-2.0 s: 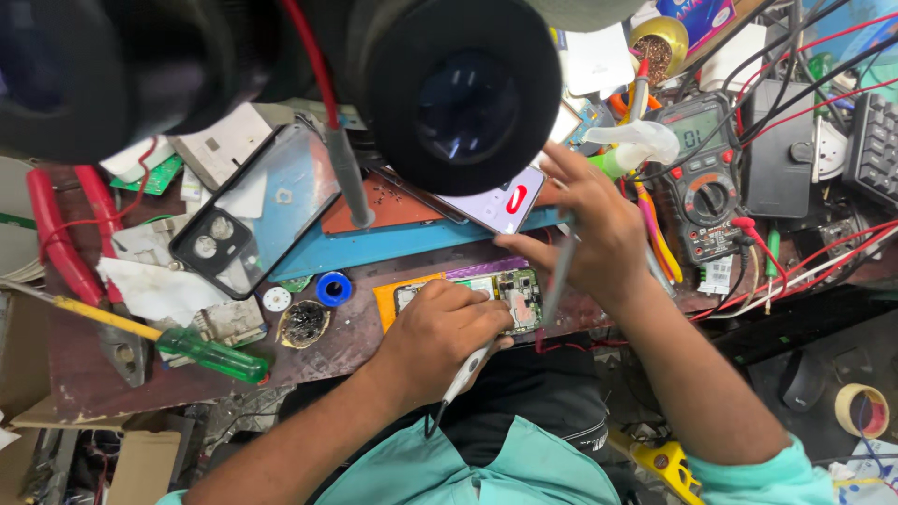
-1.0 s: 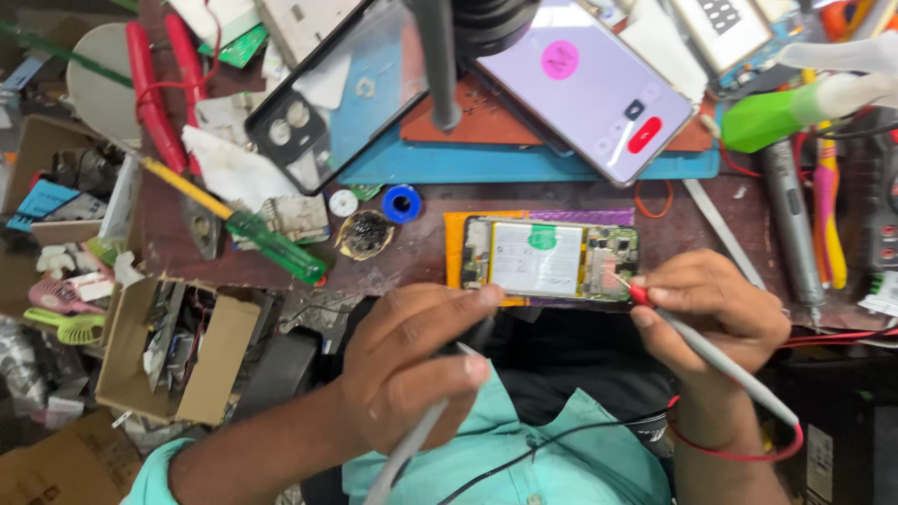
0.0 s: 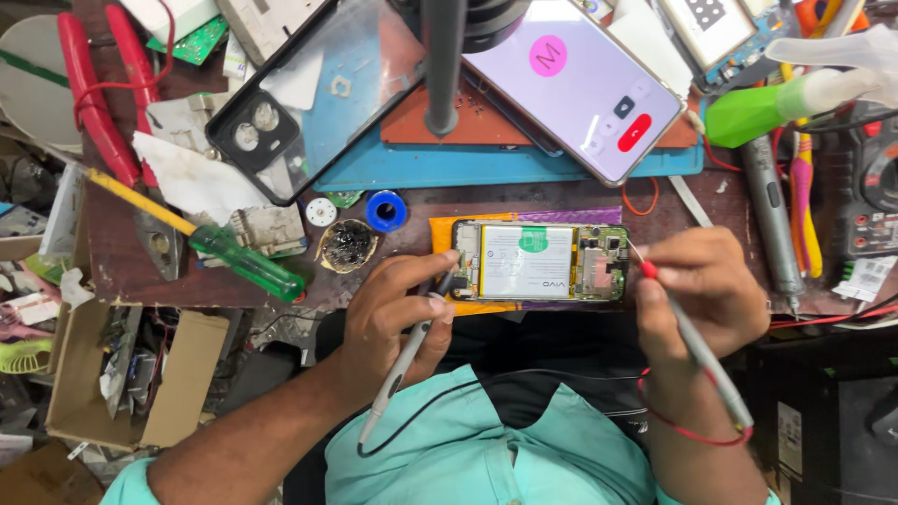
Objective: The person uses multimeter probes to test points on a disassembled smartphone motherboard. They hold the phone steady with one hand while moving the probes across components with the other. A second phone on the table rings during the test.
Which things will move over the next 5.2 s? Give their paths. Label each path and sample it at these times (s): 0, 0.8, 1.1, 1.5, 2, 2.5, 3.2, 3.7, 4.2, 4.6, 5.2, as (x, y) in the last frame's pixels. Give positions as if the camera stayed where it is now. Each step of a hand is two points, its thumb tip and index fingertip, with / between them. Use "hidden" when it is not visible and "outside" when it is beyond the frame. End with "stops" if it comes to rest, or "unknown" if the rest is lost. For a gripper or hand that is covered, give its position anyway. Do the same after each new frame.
grey multimeter probe with red tip and red lead: (693, 341) (703, 326) (731, 323) (695, 331) (720, 321) (717, 315) (709, 317) (705, 317) (702, 318) (727, 319) (717, 323)
grey multimeter probe with black lead: (404, 359) (414, 363) (468, 364) (512, 345) (515, 357) stops
left hand: (454, 309)/(430, 294) (463, 309)/(465, 294) (530, 312)/(542, 294) (574, 304)/(594, 283) (562, 310)/(584, 295) stops
right hand: (644, 274)/(665, 272) (624, 273)/(642, 276) (646, 280)/(666, 265) (622, 286)/(635, 286) (635, 272)/(648, 267) (635, 262)/(645, 260) (632, 261)/(647, 263) (630, 264)/(644, 263) (629, 263)/(646, 264) (644, 268)/(651, 266) (634, 270)/(651, 270)

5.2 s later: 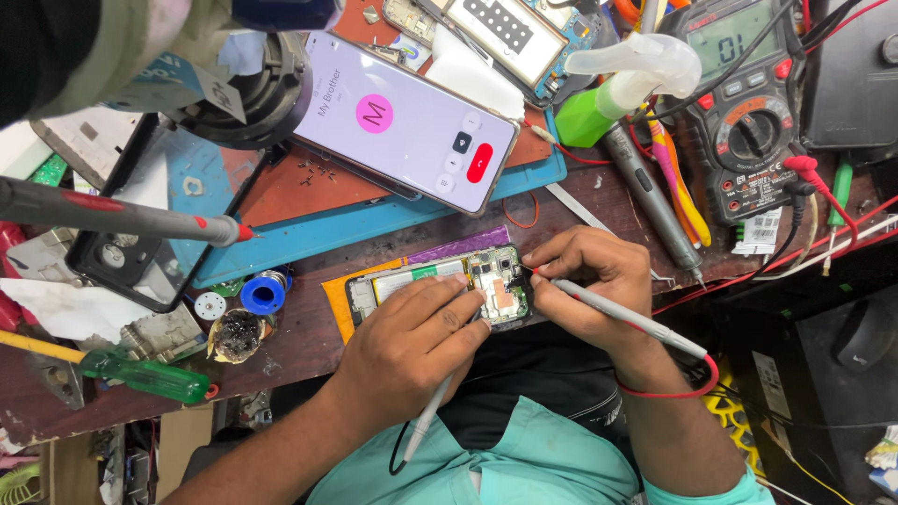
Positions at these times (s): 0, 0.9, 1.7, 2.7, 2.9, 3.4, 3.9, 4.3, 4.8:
grey multimeter probe with red tip and red lead: (623, 314) (623, 316) (652, 319) (645, 324) (646, 323) (644, 323) (647, 324) (656, 313) (675, 281)
right hand: (539, 279)/(554, 277) (542, 281)/(554, 279) (561, 319)/(582, 308) (552, 315)/(576, 307) (553, 312)/(577, 307) (552, 314)/(575, 308) (555, 317)/(576, 309) (562, 324)/(583, 315) (674, 248)/(570, 231)

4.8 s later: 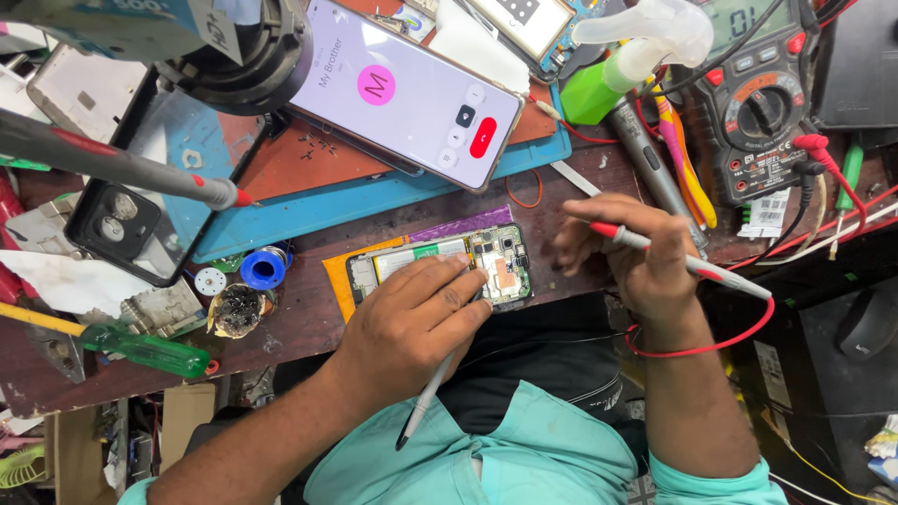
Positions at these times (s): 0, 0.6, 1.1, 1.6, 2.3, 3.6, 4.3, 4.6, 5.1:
grey multimeter probe with red tip and red lead: (681, 260) (628, 278) (618, 286) (613, 289) (615, 287) (610, 269) (589, 284) (590, 281) (596, 292)
disassembled smartphone with exposed motherboard: (439, 275) (441, 276) (440, 276) (439, 275) (439, 274) (425, 250) (445, 279) stops
left hand: (474, 321)/(483, 304) (474, 322)/(481, 305) (474, 320)/(483, 303) (474, 322)/(483, 305) (473, 319)/(482, 302) (443, 272)/(456, 262) (471, 322)/(480, 306) stops
right hand: (680, 226)/(574, 210) (561, 241)/(564, 230) (550, 253)/(548, 234) (550, 248)/(548, 226) (544, 264)/(547, 253) (557, 243)/(535, 227) (529, 266)/(535, 246) (517, 256)/(535, 243) (528, 260)/(549, 249)

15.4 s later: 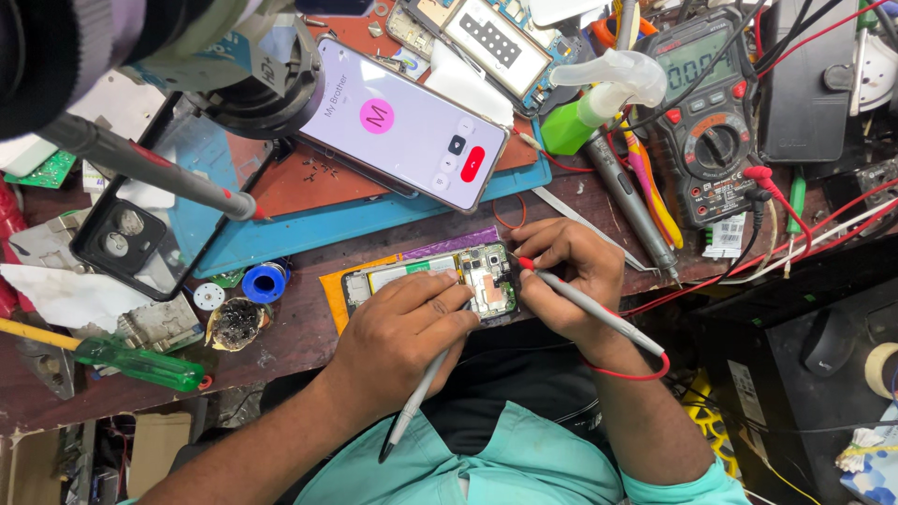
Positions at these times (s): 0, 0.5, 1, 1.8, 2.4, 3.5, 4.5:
grey multimeter probe with red tip and red lead: (592, 307) (586, 307) (586, 308) (608, 290) (628, 298) (620, 303) (621, 307)
right hand: (527, 273)/(544, 268) (523, 272)/(543, 270) (523, 272)/(541, 267) (551, 246)/(570, 238) (551, 296)/(557, 284) (548, 307)/(557, 297) (550, 308)/(558, 298)

